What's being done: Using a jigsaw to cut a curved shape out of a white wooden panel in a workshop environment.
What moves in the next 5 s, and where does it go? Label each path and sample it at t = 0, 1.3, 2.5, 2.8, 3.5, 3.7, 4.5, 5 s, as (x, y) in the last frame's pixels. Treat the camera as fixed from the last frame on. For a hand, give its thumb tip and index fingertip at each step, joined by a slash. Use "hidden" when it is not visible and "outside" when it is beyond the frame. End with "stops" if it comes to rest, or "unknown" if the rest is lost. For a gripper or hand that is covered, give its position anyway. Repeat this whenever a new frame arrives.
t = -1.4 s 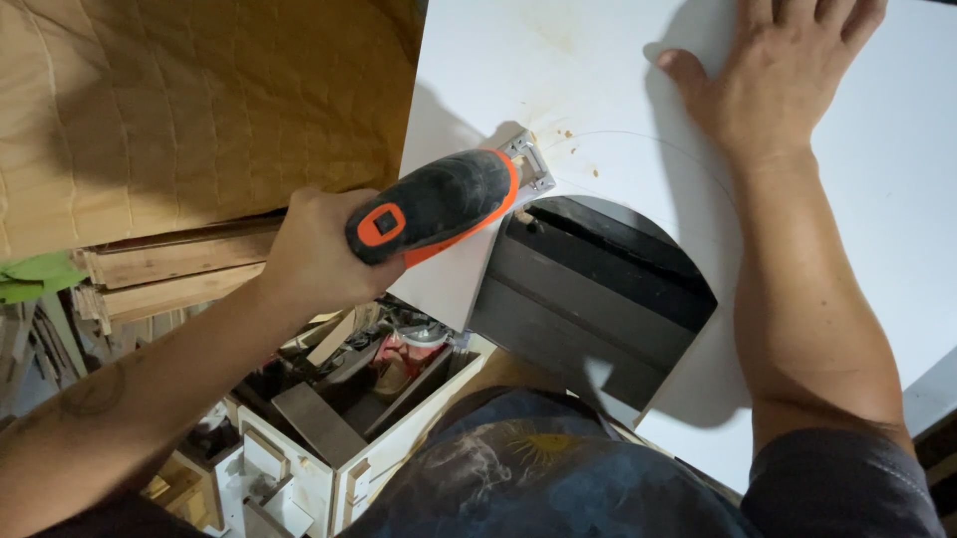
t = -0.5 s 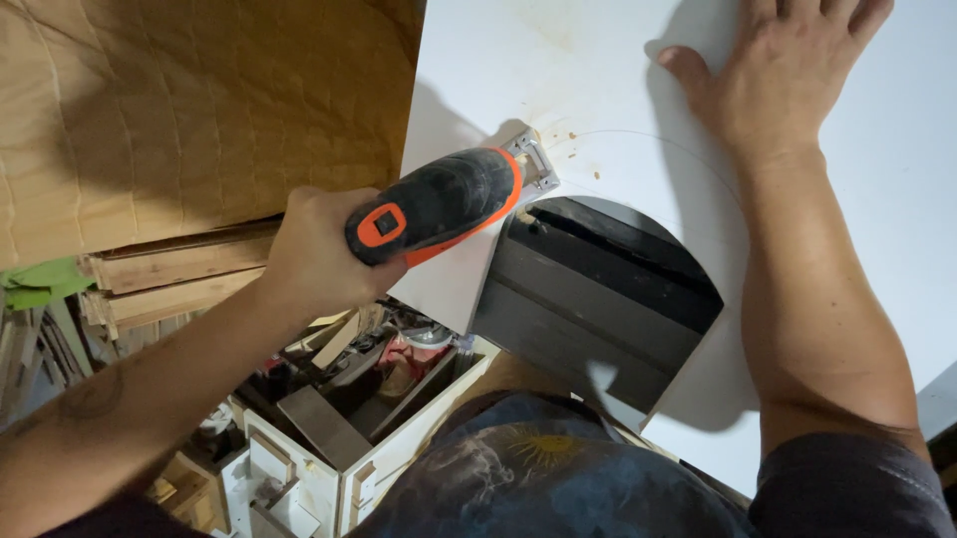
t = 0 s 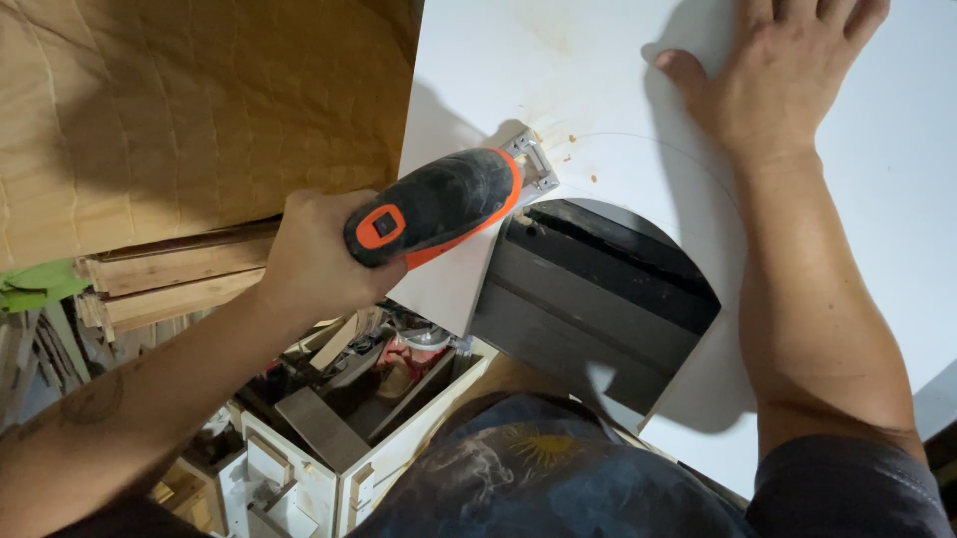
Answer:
black and orange jigsaw: (444, 202) (451, 198) (454, 193) (454, 193) (458, 189) (458, 187) stops
left hand: (388, 254)/(372, 250) (394, 250)/(385, 241) (402, 247)/(389, 239) (400, 248)/(397, 230) (397, 240)/(391, 225) (396, 238)/(383, 232) (398, 232)/(396, 219) (400, 231)/(395, 217)

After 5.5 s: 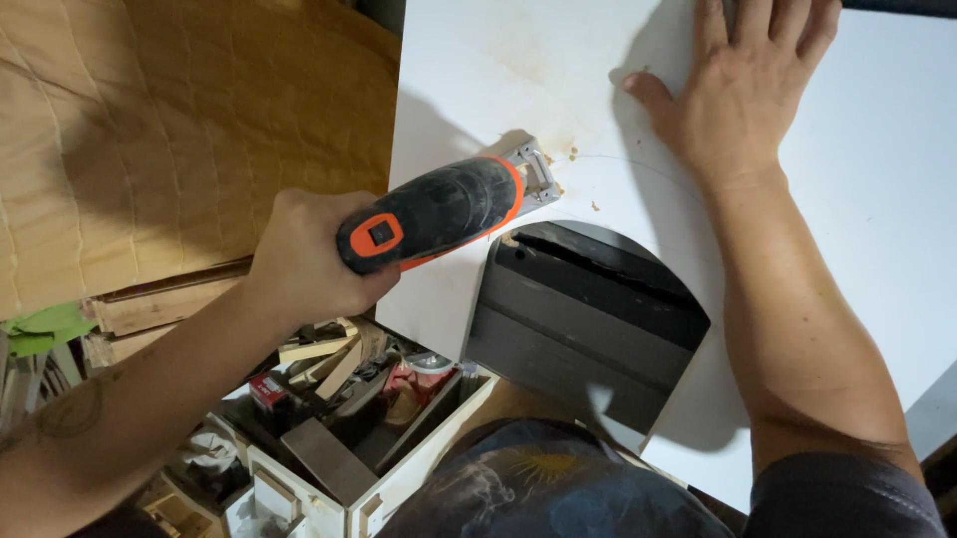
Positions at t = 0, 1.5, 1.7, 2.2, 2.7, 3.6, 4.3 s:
black and orange jigsaw: (441, 211) (447, 204) (447, 204) (449, 201) (451, 202) (453, 197) (457, 196)
left hand: (380, 262)/(372, 252) (384, 252)/(370, 243) (385, 251)/(368, 242) (383, 251)/(366, 239) (383, 252)/(370, 239) (385, 248)/(382, 229) (387, 243)/(380, 227)

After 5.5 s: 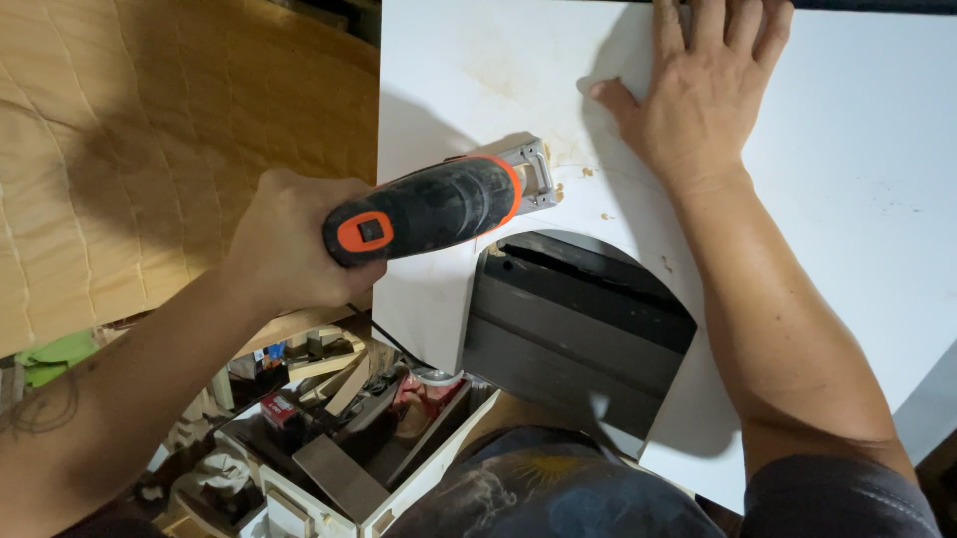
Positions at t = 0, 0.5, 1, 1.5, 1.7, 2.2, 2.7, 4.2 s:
left hand: (367, 256)/(369, 235) (365, 257)/(363, 240) (369, 252)/(369, 235) (369, 250)/(379, 227) (378, 258)/(378, 232) (373, 246)/(377, 232) (371, 245)/(376, 228) (388, 236)/(380, 230)

